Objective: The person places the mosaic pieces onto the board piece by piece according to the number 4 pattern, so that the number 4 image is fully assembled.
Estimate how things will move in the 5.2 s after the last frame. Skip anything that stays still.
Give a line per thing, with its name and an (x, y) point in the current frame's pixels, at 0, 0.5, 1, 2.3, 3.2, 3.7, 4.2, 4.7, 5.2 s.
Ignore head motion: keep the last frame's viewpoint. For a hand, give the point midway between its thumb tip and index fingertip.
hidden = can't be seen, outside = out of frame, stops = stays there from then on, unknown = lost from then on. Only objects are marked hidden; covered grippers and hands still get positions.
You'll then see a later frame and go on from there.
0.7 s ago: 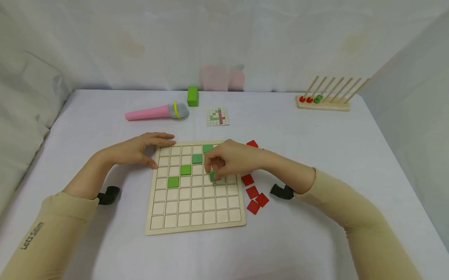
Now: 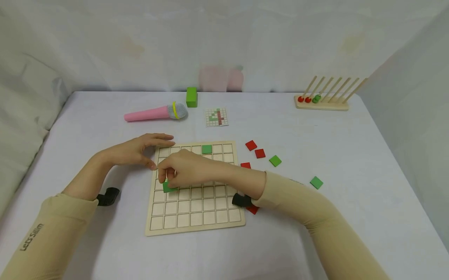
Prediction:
right hand: (161, 186) (164, 192) (164, 195) (165, 180) (248, 144) (274, 150) (274, 158) (272, 161) (272, 161)

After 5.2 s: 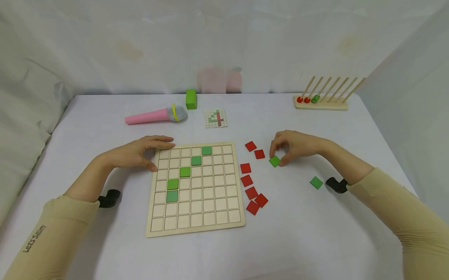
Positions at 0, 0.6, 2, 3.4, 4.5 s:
lime green square tile: (275, 161) (269, 155) (184, 189) (184, 196) (184, 195)
right hand: (272, 161) (265, 153) (177, 186) (179, 194) (239, 151)

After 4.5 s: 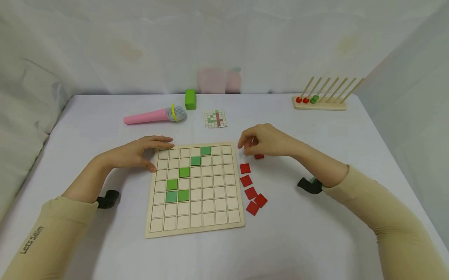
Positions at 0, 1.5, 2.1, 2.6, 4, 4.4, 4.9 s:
green square tile: (316, 182) (316, 182) (313, 179) (291, 171) (198, 158) (185, 169) (196, 190)
right hand: (238, 152) (312, 184) (311, 180) (291, 170) (191, 157) (180, 168) (189, 188)

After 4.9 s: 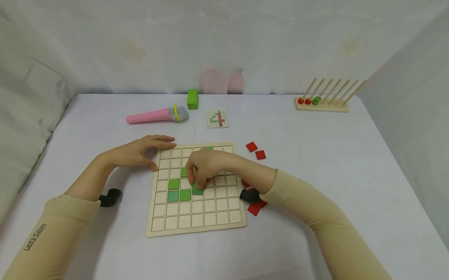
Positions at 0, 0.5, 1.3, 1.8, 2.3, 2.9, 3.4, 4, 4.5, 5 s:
red square tile: (252, 147) (252, 147) (252, 147) (252, 147) (252, 147) (252, 147) (253, 147) (251, 144) (248, 140) (227, 143)
right hand: (190, 187) (191, 192) (199, 166) (234, 135) (247, 139) (248, 146) (247, 148) (249, 145) (243, 138) (221, 140)

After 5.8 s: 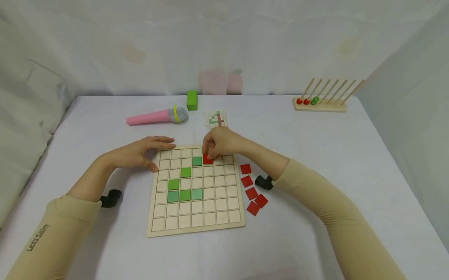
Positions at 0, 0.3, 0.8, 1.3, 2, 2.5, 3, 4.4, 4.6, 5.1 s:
red square tile: (260, 156) (260, 156) (260, 156) (260, 156) (260, 156) (260, 156) (260, 156) (248, 153) (239, 154) (220, 158)
right hand: (201, 156) (201, 158) (201, 158) (201, 158) (235, 143) (247, 146) (250, 154) (242, 151) (234, 152) (215, 156)

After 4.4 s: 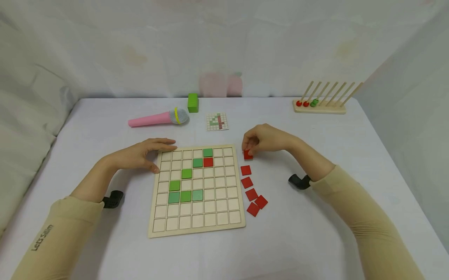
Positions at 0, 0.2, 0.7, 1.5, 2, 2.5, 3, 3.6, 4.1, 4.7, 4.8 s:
red square tile: (248, 155) (239, 156) (221, 159) (209, 171) stops
right hand: (242, 152) (234, 153) (215, 157) (202, 167) (203, 169) (203, 169) (203, 169) (226, 162) (241, 168) stops

